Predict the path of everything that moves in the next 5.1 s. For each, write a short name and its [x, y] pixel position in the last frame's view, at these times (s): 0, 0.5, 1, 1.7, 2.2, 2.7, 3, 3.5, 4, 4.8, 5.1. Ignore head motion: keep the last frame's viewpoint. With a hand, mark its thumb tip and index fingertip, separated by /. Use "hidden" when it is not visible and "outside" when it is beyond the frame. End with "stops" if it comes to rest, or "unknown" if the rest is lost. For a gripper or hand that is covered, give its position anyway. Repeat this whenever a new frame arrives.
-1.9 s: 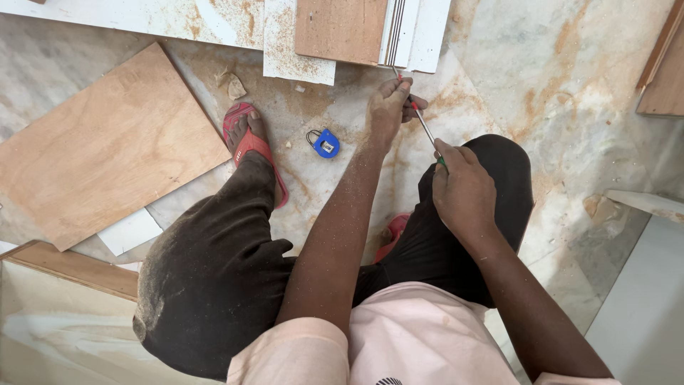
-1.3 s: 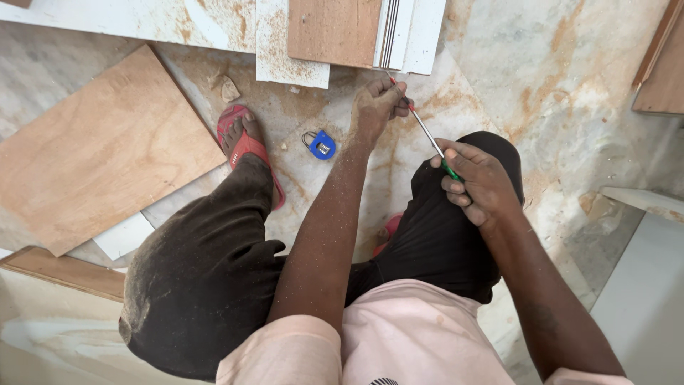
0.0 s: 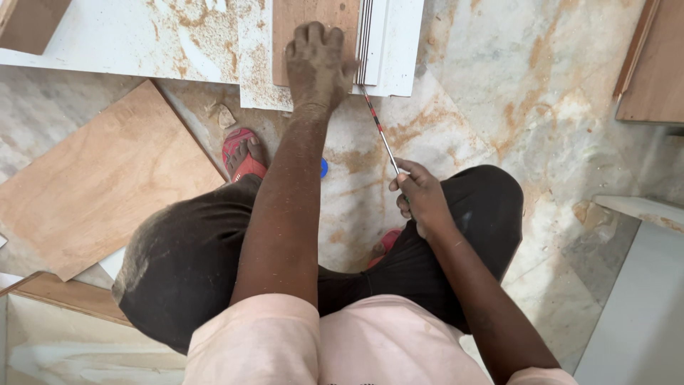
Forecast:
long screwdriver with green handle: [390, 155] [386, 143] [387, 138] [378, 136] [385, 135] [410, 99] [422, 105] [410, 132] [383, 143] [407, 88] [407, 52]
narrow brown plywood plank: [315, 34] [239, 25] [230, 33] stops
thin wood sliver: hidden hidden hidden hidden hidden hidden [352, 63] hidden hidden [275, 2] [275, 2]
left hand: [355, 68]/[337, 33] [299, 46]/outside [336, 34]/outside [325, 44]/[338, 6] [350, 83]/[344, 17] [362, 77]/[370, 49] [366, 51]/[359, 53] [346, 59]/[384, 37] outside [368, 79]/[350, 17] [366, 74]/[353, 15]
right hand: [400, 176]/[394, 163] [391, 171]/[389, 155] [396, 170]/[398, 145] [387, 156]/[380, 139] [390, 145]/[385, 130] [425, 114]/[421, 102] [436, 120]/[433, 109] [416, 159]/[417, 143] [387, 172]/[392, 149] [423, 110]/[416, 90] [428, 61]/[414, 48]

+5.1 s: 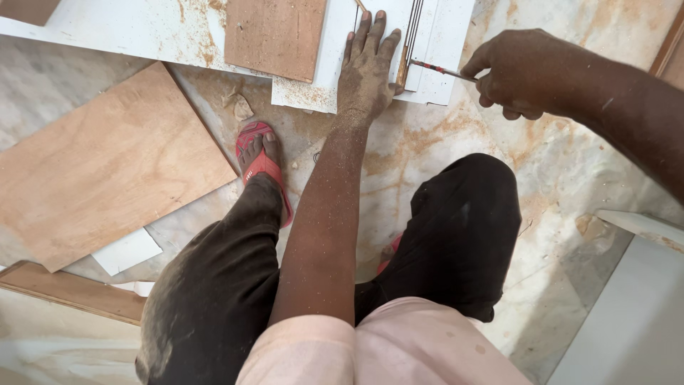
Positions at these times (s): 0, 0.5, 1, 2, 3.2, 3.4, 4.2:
long screwdriver with green handle: [466, 78] [449, 79] [460, 92] [486, 67] [385, 171] [384, 168] [390, 152]
left hand: [402, 90]/[398, 31] [400, 93]/[402, 32] [399, 94]/[401, 34] [404, 97]/[408, 31] [391, 138]/[398, 151] [392, 133]/[396, 148] [398, 110]/[375, 48]
right hand: [490, 90]/[472, 74] [481, 109]/[483, 102] [490, 118]/[490, 112] [500, 65]/[509, 64] [383, 168]/[373, 167] [384, 163]/[373, 161] [392, 126]/[381, 124]

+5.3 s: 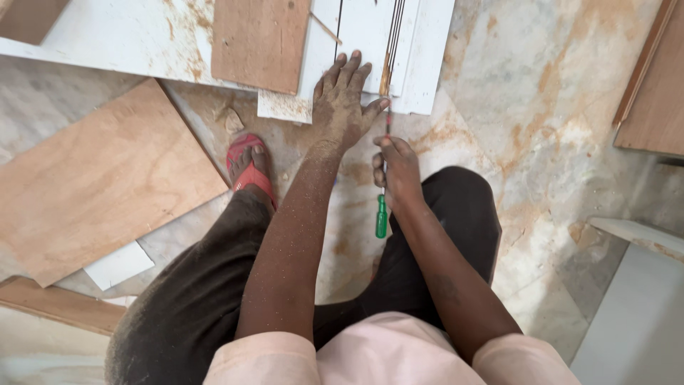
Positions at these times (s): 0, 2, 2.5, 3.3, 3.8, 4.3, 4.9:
long screwdriver with green handle: [385, 166] [336, 51] stops
chisel with green neck and wooden handle: hidden hidden [535, 99] [374, 170] [375, 151] [378, 158] [387, 132]
left hand: [389, 102]/[367, 64] [325, 77]/[327, 68] [326, 78]/[326, 62] [347, 114]/[361, 88] [365, 141]/[360, 81] [351, 115]/[355, 108] [342, 117]/[362, 99]
right hand: [384, 139]/[375, 140] outside [449, 146]/[465, 129] [365, 191]/[364, 183] [368, 172]/[382, 137] [372, 172]/[384, 138] [382, 151]/[390, 124]

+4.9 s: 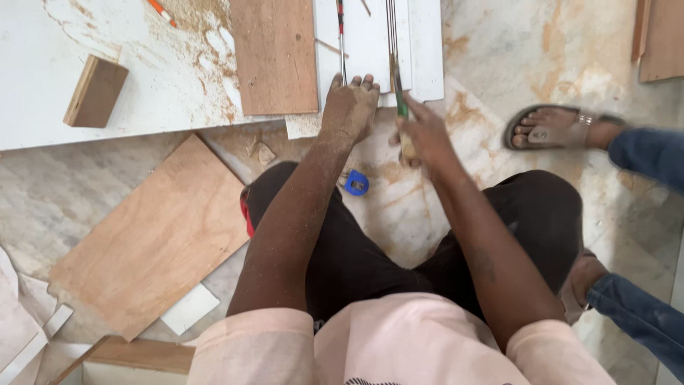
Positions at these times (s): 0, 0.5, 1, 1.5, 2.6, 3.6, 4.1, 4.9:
chisel with green neck and wooden handle: [403, 109] [397, 75] [423, 134] [409, 126] [411, 121] [411, 105] [408, 73] [406, 74]
left hand: [360, 109]/[373, 89] [361, 105]/[368, 94] [375, 107]/[368, 102] [394, 111]/[375, 90] [384, 90]/[377, 56] [383, 83]/[379, 54] [381, 84]/[379, 61] [377, 77]/[379, 59]
right hand: [402, 126]/[404, 102] [401, 84]/[399, 61] [421, 158]/[434, 128] [411, 160]/[415, 131] [409, 157]/[415, 123] [407, 141]/[413, 104] [402, 115]/[411, 79] [402, 92]/[414, 58]

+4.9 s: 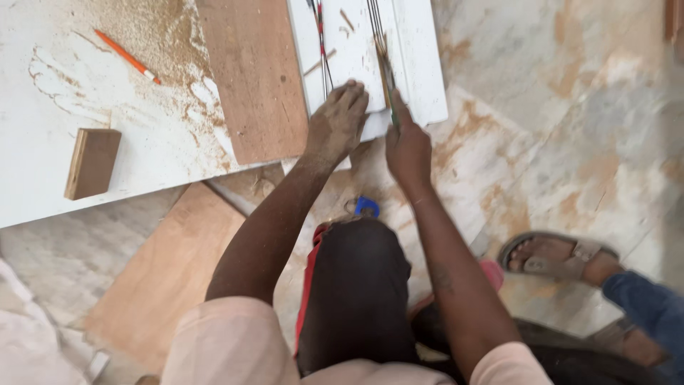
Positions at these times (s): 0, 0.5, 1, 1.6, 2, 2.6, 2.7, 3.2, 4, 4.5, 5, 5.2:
chisel with green neck and wooden handle: [394, 105] [402, 131] [402, 151] [402, 150] [402, 148] [401, 150] [400, 151] [400, 151] [402, 155] [399, 143] [395, 126] [393, 115]
left hand: [365, 111]/[364, 92] [364, 111]/[360, 89] [380, 124]/[357, 88] [386, 127]/[358, 93] [387, 128]/[356, 91] [385, 125]/[359, 93] [385, 125]/[358, 93] [386, 126]/[359, 93] [384, 124]/[358, 92] [385, 122]/[357, 87] [376, 113]/[354, 84] [370, 110]/[356, 84]
right hand: [392, 125]/[401, 86] [405, 158]/[407, 127] [409, 188]/[406, 157] [408, 185]/[407, 155] [410, 184]/[407, 153] [406, 188]/[403, 156] [405, 187]/[404, 154] [404, 187]/[404, 155] [403, 189]/[405, 156] [400, 178]/[401, 145] [398, 169]/[399, 136] [393, 149]/[395, 116]

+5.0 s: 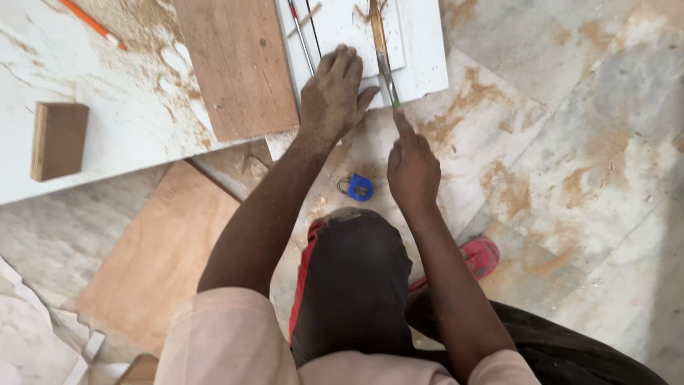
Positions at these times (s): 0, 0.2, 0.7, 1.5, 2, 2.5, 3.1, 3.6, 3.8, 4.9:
chisel with green neck and wooden handle: [397, 106] [395, 93] [396, 104] [396, 87] [392, 66] [396, 111] [399, 103] [402, 106] [401, 104] [397, 87]
left hand: [376, 91]/[354, 58] [371, 88]/[356, 59] [365, 82]/[358, 55] [366, 89]/[359, 64] [367, 87]/[359, 64] [348, 6]/outside outside outside [336, 3]/outside outside
right hand: [399, 151]/[401, 116] [395, 130]/[397, 94] [398, 148]/[398, 111] [400, 129]/[400, 93] [394, 107]/[394, 70] [399, 152]/[402, 116] [402, 145]/[405, 107] [403, 148]/[405, 109] [404, 148]/[406, 108] [396, 123]/[401, 82]

